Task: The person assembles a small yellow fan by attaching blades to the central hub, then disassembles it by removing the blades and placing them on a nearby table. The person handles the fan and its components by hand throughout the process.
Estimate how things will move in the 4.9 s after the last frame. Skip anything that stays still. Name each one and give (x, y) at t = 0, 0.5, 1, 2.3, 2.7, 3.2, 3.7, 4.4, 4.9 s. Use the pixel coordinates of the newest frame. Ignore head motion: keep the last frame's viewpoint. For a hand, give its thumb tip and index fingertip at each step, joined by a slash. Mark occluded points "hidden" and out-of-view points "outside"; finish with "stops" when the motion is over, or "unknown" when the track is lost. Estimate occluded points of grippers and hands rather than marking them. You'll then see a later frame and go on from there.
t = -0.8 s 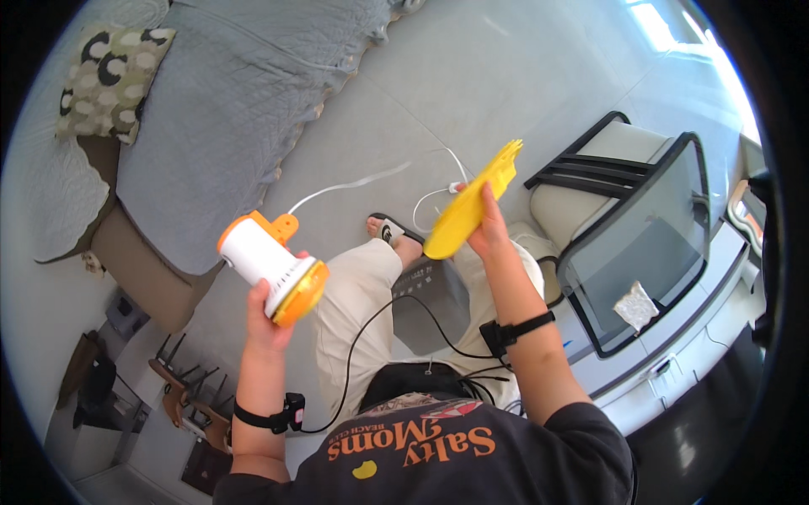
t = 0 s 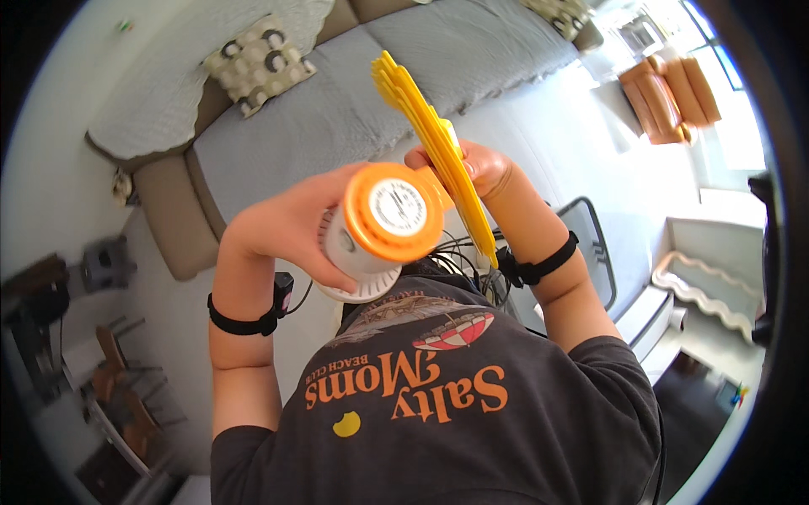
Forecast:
white and orange fan motor with cord: (377, 231) (138, 371) (183, 360) (151, 464) (156, 494) outside (175, 498) (159, 499) (132, 462)
stack of yellow fan blades: (436, 151) (345, 92) (212, 135) (115, 403) (114, 439) (147, 478) (156, 485) (148, 473) (125, 461)
left hand: (351, 287)/(392, 198) (140, 407)/(119, 349) (183, 372)/(176, 347) (161, 481)/(147, 456) outside/(153, 488) outside (170, 495)/(175, 497) outside/(155, 493) (135, 462)/(131, 460)
right hand: (464, 170)/(429, 175) (350, 88)/(348, 103) (203, 118)/(202, 139) (106, 405)/(116, 412) (120, 443)/(124, 444) (144, 477)/(151, 478) (161, 490)/(163, 489) (145, 474)/(149, 473) (130, 466)/(128, 462)

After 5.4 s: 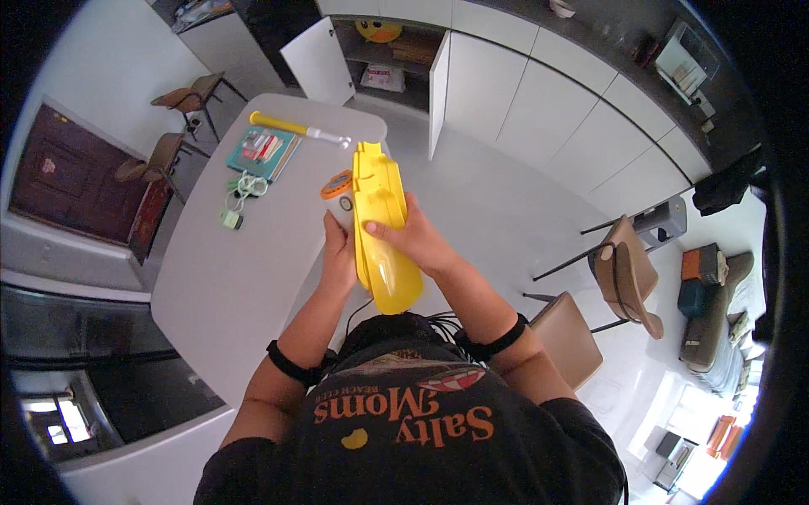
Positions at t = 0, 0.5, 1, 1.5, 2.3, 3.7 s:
white and orange fan motor with cord: (341, 202) (355, 118) (364, 72) (360, 71) (348, 90) (362, 100)
stack of yellow fan blades: (383, 227) (428, 112) (385, 77) (374, 67) (375, 70) (386, 53)
left hand: (354, 215)/(346, 201) (422, 105)/(417, 96) (361, 64)/(349, 57) (366, 68)/(346, 66) (346, 82)/(342, 95) (356, 95)/(354, 107)
right hand: (367, 220)/(383, 194) (415, 103)/(429, 99) (384, 66)/(371, 82) (377, 60)/(366, 77) (369, 62)/(367, 71) (395, 53)/(394, 56)

